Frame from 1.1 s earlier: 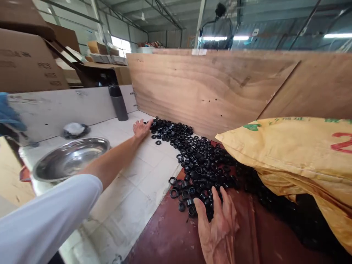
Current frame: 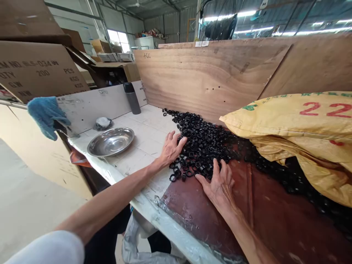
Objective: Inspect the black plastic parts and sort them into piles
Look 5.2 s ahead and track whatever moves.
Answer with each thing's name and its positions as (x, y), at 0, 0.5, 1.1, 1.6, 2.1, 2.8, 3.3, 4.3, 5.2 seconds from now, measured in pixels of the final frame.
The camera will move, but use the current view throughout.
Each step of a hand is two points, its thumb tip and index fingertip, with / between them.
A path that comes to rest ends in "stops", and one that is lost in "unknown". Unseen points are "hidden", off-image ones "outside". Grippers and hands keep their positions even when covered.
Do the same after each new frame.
black plastic ring part: hidden hidden (194, 180) (193, 185) (195, 180) (193, 174) (194, 174) (193, 172) (193, 176)
left hand: (185, 143)/(183, 137) (196, 186)/(188, 155) (189, 177)/(190, 179) (193, 188)/(194, 184) (189, 183)/(193, 179) (190, 178)/(195, 170) (191, 178)/(194, 172) (191, 177)/(193, 171) (192, 180)/(195, 174)
right hand: (200, 172)/(215, 160) (215, 169)/(212, 164) (200, 184)/(199, 184) (203, 183)/(204, 185) (198, 181)/(198, 178) (196, 176)/(197, 179) (196, 176)/(197, 169) (198, 177)/(196, 171) (197, 176)/(196, 179)

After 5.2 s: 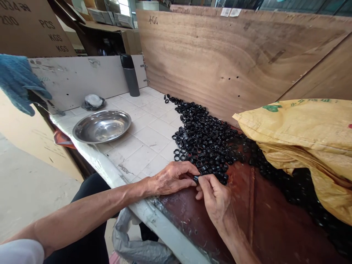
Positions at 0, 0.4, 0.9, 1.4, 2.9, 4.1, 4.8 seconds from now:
black plastic ring part: (196, 179) (196, 179) (198, 185) (186, 200) (179, 213) stops
left hand: (196, 184)/(200, 177) (197, 185)/(198, 178) (194, 188)/(199, 186) (181, 203)/(188, 202) (195, 180)/(202, 173) (200, 180)/(200, 170) (200, 184)/(201, 175)
right hand: (201, 179)/(199, 181) (200, 179)/(199, 179) (200, 178)/(198, 186) (190, 188)/(193, 199) (201, 181)/(205, 178) (204, 181)/(201, 172) (203, 181)/(203, 178)

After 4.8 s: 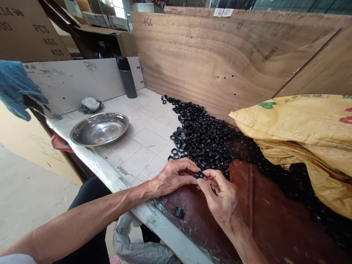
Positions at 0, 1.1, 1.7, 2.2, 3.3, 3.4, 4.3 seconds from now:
black plastic ring part: (199, 175) (199, 176) (199, 175) (198, 174) (184, 185) (183, 185) (170, 207)
left hand: (199, 183)/(199, 173) (197, 178)/(198, 173) (198, 178)/(199, 173) (196, 176)/(198, 171) (184, 188)/(186, 184) (184, 189)/(186, 184) (188, 194)/(182, 192)
right hand: (201, 179)/(202, 176) (202, 178)/(202, 175) (205, 177)/(204, 189) (201, 180)/(204, 189) (188, 189)/(187, 188) (188, 187)/(187, 192) (212, 181)/(209, 173)

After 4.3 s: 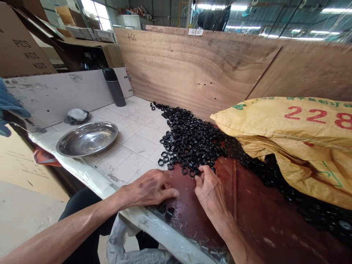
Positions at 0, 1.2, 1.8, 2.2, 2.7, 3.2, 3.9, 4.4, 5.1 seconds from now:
black plastic ring part: hidden (190, 167) (190, 169) (190, 168) (190, 169) (190, 169) (189, 168) (191, 168) (165, 198)
left hand: (176, 192)/(171, 191) (191, 171)/(190, 164) (192, 171)/(191, 165) (191, 171)/(191, 165) (192, 171)/(191, 166) (191, 171)/(191, 166) (191, 171)/(191, 166) (192, 174)/(192, 166) (192, 183)/(186, 178)
right hand: (199, 178)/(196, 171) (193, 171)/(191, 166) (194, 170)/(196, 162) (193, 173)/(191, 167) (193, 171)/(195, 166) (193, 171)/(192, 174) (192, 171)/(193, 169) (193, 172)/(193, 170) (203, 199)/(210, 194)

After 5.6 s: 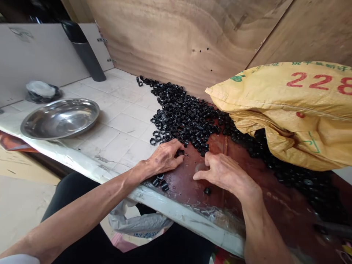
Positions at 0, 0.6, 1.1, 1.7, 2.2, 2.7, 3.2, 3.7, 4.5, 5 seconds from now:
black plastic ring part: (180, 153) (181, 145) (181, 143) (185, 140) (185, 141) (185, 142) (186, 143) (185, 141) (185, 143) (185, 145)
left hand: (180, 155)/(184, 152) (181, 151)/(185, 142) (182, 148)/(181, 140) (184, 146)/(187, 137) (184, 145)/(189, 137) (186, 146)/(189, 138) (187, 146)/(190, 139) (184, 144)/(188, 137) (184, 145)/(188, 139) (185, 148)/(187, 143)
right hand: (197, 177)/(208, 172) (190, 140)/(189, 140) (187, 144)/(184, 142) (190, 143)/(187, 139) (188, 144)/(188, 140) (189, 143)/(187, 142) (190, 142)/(191, 137) (190, 142)/(188, 152) (192, 139)/(190, 153) (188, 141)/(187, 152)

